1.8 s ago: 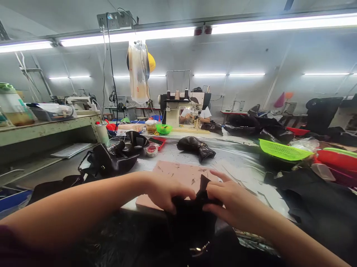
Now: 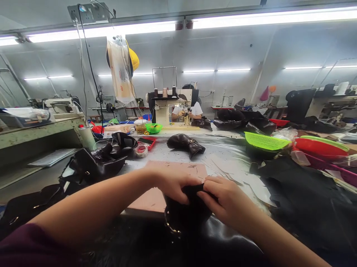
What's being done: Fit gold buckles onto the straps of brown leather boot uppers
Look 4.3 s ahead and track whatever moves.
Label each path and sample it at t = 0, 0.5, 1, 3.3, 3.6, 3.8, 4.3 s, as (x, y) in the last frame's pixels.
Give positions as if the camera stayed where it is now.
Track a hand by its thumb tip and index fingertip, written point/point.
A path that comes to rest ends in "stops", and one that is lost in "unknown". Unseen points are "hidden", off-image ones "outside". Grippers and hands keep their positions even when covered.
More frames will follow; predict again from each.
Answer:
brown leather boot upper with gold buckle: (187, 212) (189, 208) (189, 205) (190, 198) (191, 197) (188, 194) (181, 195)
left hand: (190, 205)/(198, 201) (195, 204)/(199, 200) (195, 191)/(195, 195) (168, 199)/(173, 196) (170, 198)/(174, 195) (165, 191)/(173, 192) (158, 195)/(169, 196)
right hand: (201, 191)/(209, 203) (202, 196)/(201, 195) (201, 190)/(206, 188) unknown

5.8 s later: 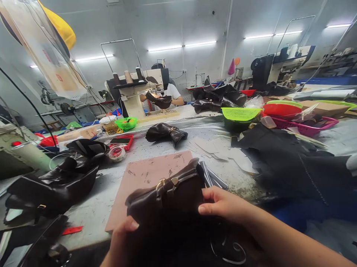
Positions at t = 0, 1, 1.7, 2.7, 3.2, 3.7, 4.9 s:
brown leather boot upper with gold buckle: (167, 202) (165, 176) hidden (164, 179) (164, 180) (174, 180) (170, 175)
left hand: (136, 214)/(152, 202) (170, 200)/(169, 191) unknown
right hand: (197, 212)/(193, 210) (177, 198)/(169, 184) unknown

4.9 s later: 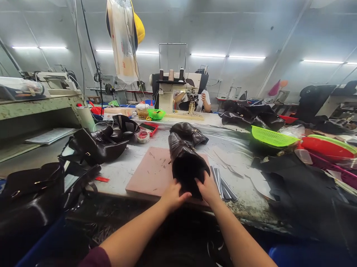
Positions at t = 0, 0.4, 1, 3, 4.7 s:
brown leather boot upper with gold buckle: (187, 163) (190, 160) (191, 162) (191, 166) (171, 171)
left hand: (188, 190)/(185, 184) (187, 179)/(184, 183) (187, 181)/(184, 184) (182, 179)/(188, 177) (184, 198)/(182, 198)
right hand: (197, 177)/(197, 171) (202, 176)/(202, 175) (201, 179)/(201, 177) (193, 178)/(187, 171) (159, 201)/(164, 181)

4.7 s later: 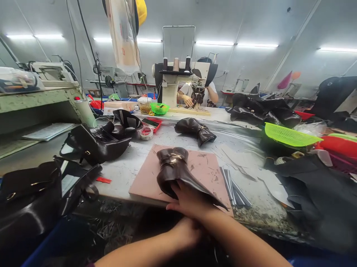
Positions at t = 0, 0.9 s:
brown leather boot upper with gold buckle: (178, 173) (199, 173)
left hand: (193, 204)/(190, 203) (199, 191)/(198, 188)
right hand: (166, 207)/(171, 184) (203, 199)/(199, 182)

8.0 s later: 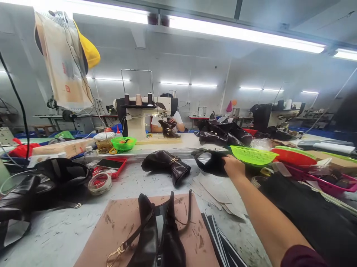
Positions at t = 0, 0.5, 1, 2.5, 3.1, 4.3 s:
brown leather boot upper with gold buckle: (212, 162) (182, 149) (188, 155) stops
brown leather boot upper with gold buckle: hidden hidden (156, 239) (146, 260) (165, 243) (163, 242)
white heel stiffener piece: hidden (271, 225) (264, 221) outside outside outside
right hand: (226, 162)/(219, 159) (192, 161)/(189, 156) (253, 203)/(257, 200) outside/(161, 265) (194, 260)/(184, 232) outside/(175, 251)

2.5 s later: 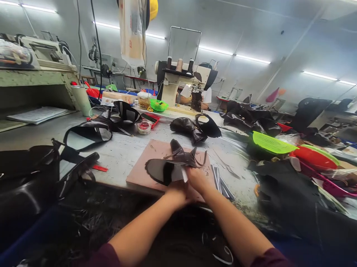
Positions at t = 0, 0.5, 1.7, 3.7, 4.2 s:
brown leather boot upper with gold buckle: (174, 163) (184, 162) (183, 162) hidden (210, 160)
left hand: (196, 200)/(191, 182) (191, 197)/(185, 175) (202, 200)/(197, 175) unknown
right hand: (188, 176)/(181, 168) (199, 172)/(196, 162) (192, 175)/(188, 168) unknown

